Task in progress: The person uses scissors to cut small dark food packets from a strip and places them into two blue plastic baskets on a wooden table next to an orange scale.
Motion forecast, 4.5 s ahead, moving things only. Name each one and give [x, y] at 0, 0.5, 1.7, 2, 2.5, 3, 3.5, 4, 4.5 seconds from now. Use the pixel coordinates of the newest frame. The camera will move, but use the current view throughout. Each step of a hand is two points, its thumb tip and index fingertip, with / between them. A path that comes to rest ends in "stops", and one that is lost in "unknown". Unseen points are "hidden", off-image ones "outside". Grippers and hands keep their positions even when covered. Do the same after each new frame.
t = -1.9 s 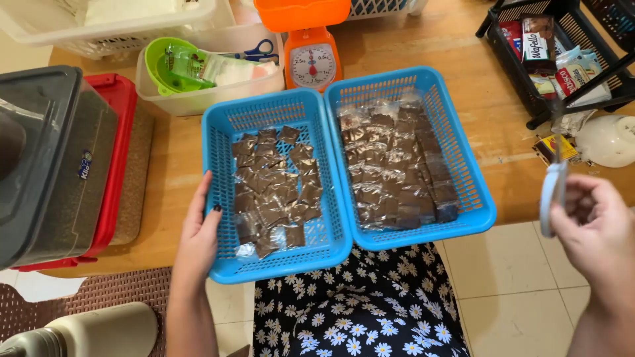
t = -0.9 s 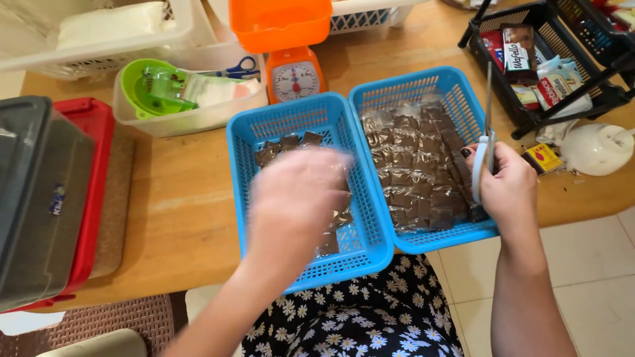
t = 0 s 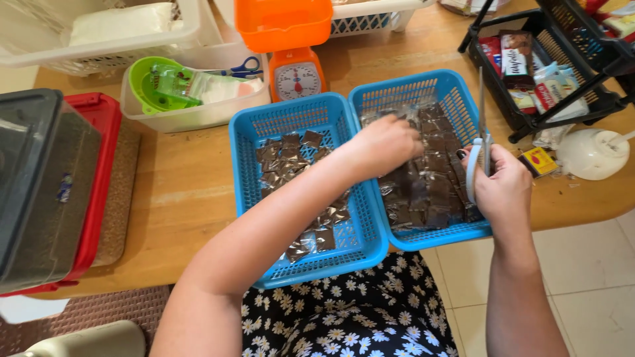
scissors with light blue handles: [482, 142] [472, 141] [351, 125] [350, 134] [353, 125] [360, 114] [345, 123] [336, 113] [337, 112]
blue plastic basket of packet strips: [423, 160] [423, 162] [400, 145] stops
strip of dark food packets: [409, 159] [324, 167] [289, 159] [285, 148] [282, 142] [283, 131] [254, 120] [262, 144] [271, 138]
left hand: [406, 158]/[413, 156] [315, 130]/[345, 117] [289, 143]/[286, 124] [287, 141]/[290, 125] [289, 141]/[289, 115] [289, 132]/[289, 104] [252, 115]/[250, 80] [259, 139]/[259, 108] [263, 132]/[269, 106]
right hand: [467, 155]/[467, 151] [462, 151]/[467, 166] [348, 138]/[351, 146] [351, 148]/[356, 156] [350, 136]/[358, 150] [354, 145]/[354, 137] [335, 137]/[340, 150] [331, 132]/[340, 136] [331, 127]/[340, 135]

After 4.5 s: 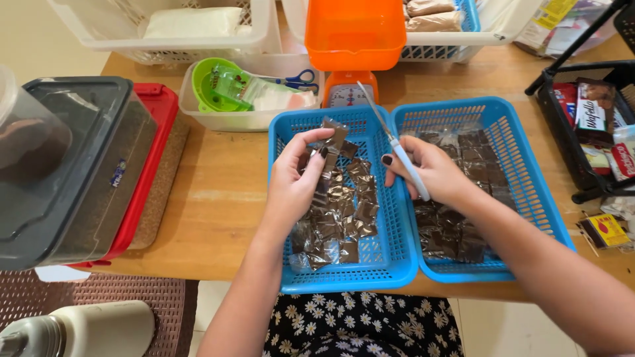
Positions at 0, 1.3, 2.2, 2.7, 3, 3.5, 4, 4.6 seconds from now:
scissors with light blue handles: [394, 143] [388, 178] [388, 180] [387, 179] [388, 179] [388, 181] [415, 254] [379, 262]
strip of dark food packets: [323, 161] [319, 162] [319, 160] [318, 160] [318, 161] [322, 160] [317, 195] [315, 207]
left hand: [317, 153]/[328, 128] [326, 166]/[328, 137] [328, 166]/[327, 134] [327, 167]/[328, 135] [327, 167]/[327, 136] [332, 168]/[334, 133] [321, 209]/[339, 171] [331, 220]/[349, 187]
right hand: [385, 158]/[392, 166] [397, 203]/[414, 203] [395, 203]/[416, 200] [394, 202]/[417, 199] [393, 202]/[414, 200] [406, 206]/[413, 204] [420, 311]/[424, 288] [392, 310]/[376, 291]

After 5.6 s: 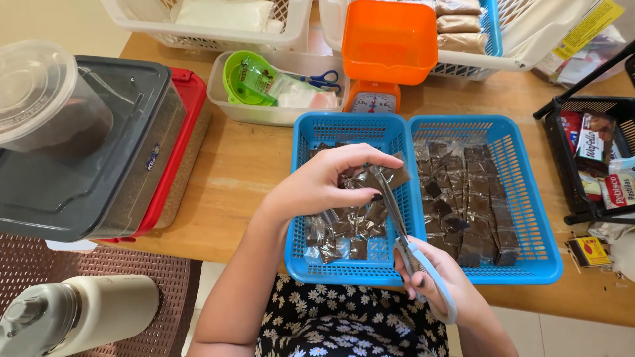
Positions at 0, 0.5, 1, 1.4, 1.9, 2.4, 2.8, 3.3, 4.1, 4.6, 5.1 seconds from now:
strip of dark food packets: [365, 182] [364, 177] [364, 178] [366, 178] [366, 179] [366, 181] [366, 181] [366, 182] [370, 188] [375, 198] [374, 199]
left hand: [377, 192]/[399, 167] [374, 189]/[395, 162] [373, 191]/[395, 164] [375, 191]/[397, 165] [375, 192]/[398, 164] [375, 193]/[398, 168] [375, 193]/[398, 168] [374, 195]/[398, 169] [380, 203]/[404, 178] [383, 213]/[408, 188] [382, 212]/[404, 189]
right hand: [415, 272]/[394, 268] [414, 271]/[399, 276] [409, 269]/[401, 278] [410, 268]/[403, 279] [417, 274]/[403, 281] [417, 273]/[403, 281] [411, 270]/[403, 280] [411, 269]/[408, 284] [414, 275]/[406, 282] [428, 285]/[398, 279] [426, 289]/[398, 280]

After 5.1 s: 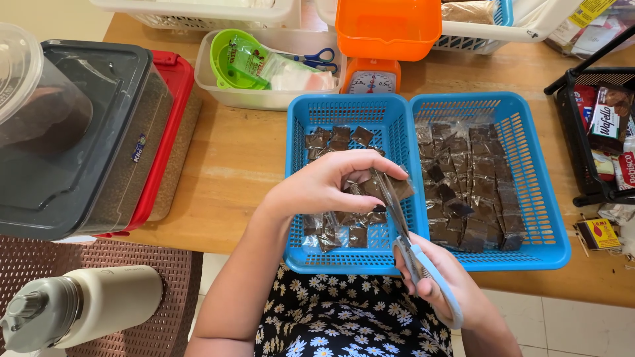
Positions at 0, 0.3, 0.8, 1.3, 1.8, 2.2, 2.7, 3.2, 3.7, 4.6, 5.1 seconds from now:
scissors with light blue handles: [406, 240] [406, 239] [406, 239] [406, 240] [406, 239] [404, 236] [404, 236] [402, 233] [432, 212] [426, 190] [429, 194]
strip of dark food packets: [371, 188] [372, 189] [373, 189] [379, 197] [378, 197] [380, 202] [381, 203] [380, 205] [362, 191] [365, 209] [365, 196]
left hand: [380, 203]/[403, 178] [381, 204]/[405, 179] [382, 207]/[406, 179] [388, 215]/[409, 187] [387, 215]/[410, 188] [389, 219]/[412, 193] [390, 222]/[414, 194] [389, 222]/[413, 195] [366, 198]/[390, 160] [352, 177]/[354, 147] [362, 201]/[362, 175]
right hand: [426, 284]/[398, 271] [423, 281]/[398, 270] [424, 279]/[403, 273] [427, 285]/[395, 268] [426, 282]/[401, 271] [424, 282]/[395, 265] [421, 279]/[393, 262] [419, 274]/[384, 250] [414, 231]/[409, 235] [390, 207]/[395, 200] [390, 209]/[395, 202]

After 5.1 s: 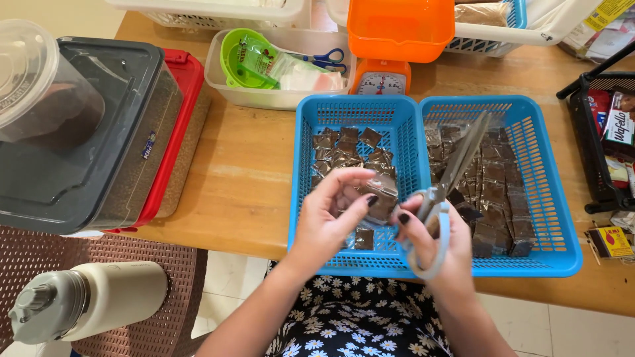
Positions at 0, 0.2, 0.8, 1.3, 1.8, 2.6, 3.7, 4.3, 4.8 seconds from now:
scissors with light blue handles: [439, 196] [442, 223] [409, 235] [405, 233] [405, 236] [403, 238] stops
strip of dark food packets: [373, 197] [372, 180] [370, 186] [371, 189] [371, 190] [369, 193] [367, 190] [369, 194] [374, 205]
left hand: [370, 203]/[370, 177] [354, 192]/[371, 170] [377, 200]/[393, 179] [376, 205]/[396, 181] [375, 207]/[395, 184] [370, 208]/[395, 187] [368, 205]/[391, 181] [369, 209]/[393, 185] [379, 219]/[400, 195]
right hand: [399, 212]/[403, 205] [453, 265]/[412, 238] [425, 272]/[404, 266] [425, 273]/[400, 265] [425, 277]/[398, 263] [424, 279]/[403, 271] [425, 285]/[406, 276] [423, 285]/[409, 277] [434, 297]/[407, 276]

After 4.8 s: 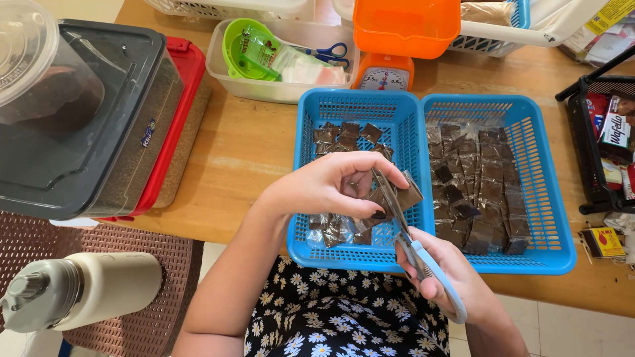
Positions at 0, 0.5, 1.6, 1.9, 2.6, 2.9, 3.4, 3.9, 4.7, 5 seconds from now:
scissors with light blue handles: [407, 236] [407, 236] [408, 227] [437, 212] [449, 182] [449, 178] [416, 226] [412, 226] stops
strip of dark food packets: [377, 197] [382, 202] [378, 200] [354, 185] [394, 200] [385, 191] [375, 157] [382, 177] stops
left hand: [381, 212]/[403, 189] [386, 216]/[408, 195] [382, 214]/[406, 191] [369, 185]/[388, 156] [388, 196]/[397, 164] [375, 194]/[390, 180] [371, 173]/[384, 151] [381, 192]/[398, 171] stops
right hand: [435, 289]/[406, 270] [435, 288]/[405, 268] [429, 273]/[398, 255] [435, 247]/[412, 235] [408, 197]/[410, 201] [410, 196]/[414, 193] [432, 274]/[404, 254] [434, 274]/[408, 255] [429, 271]/[411, 263] [431, 279]/[409, 265]

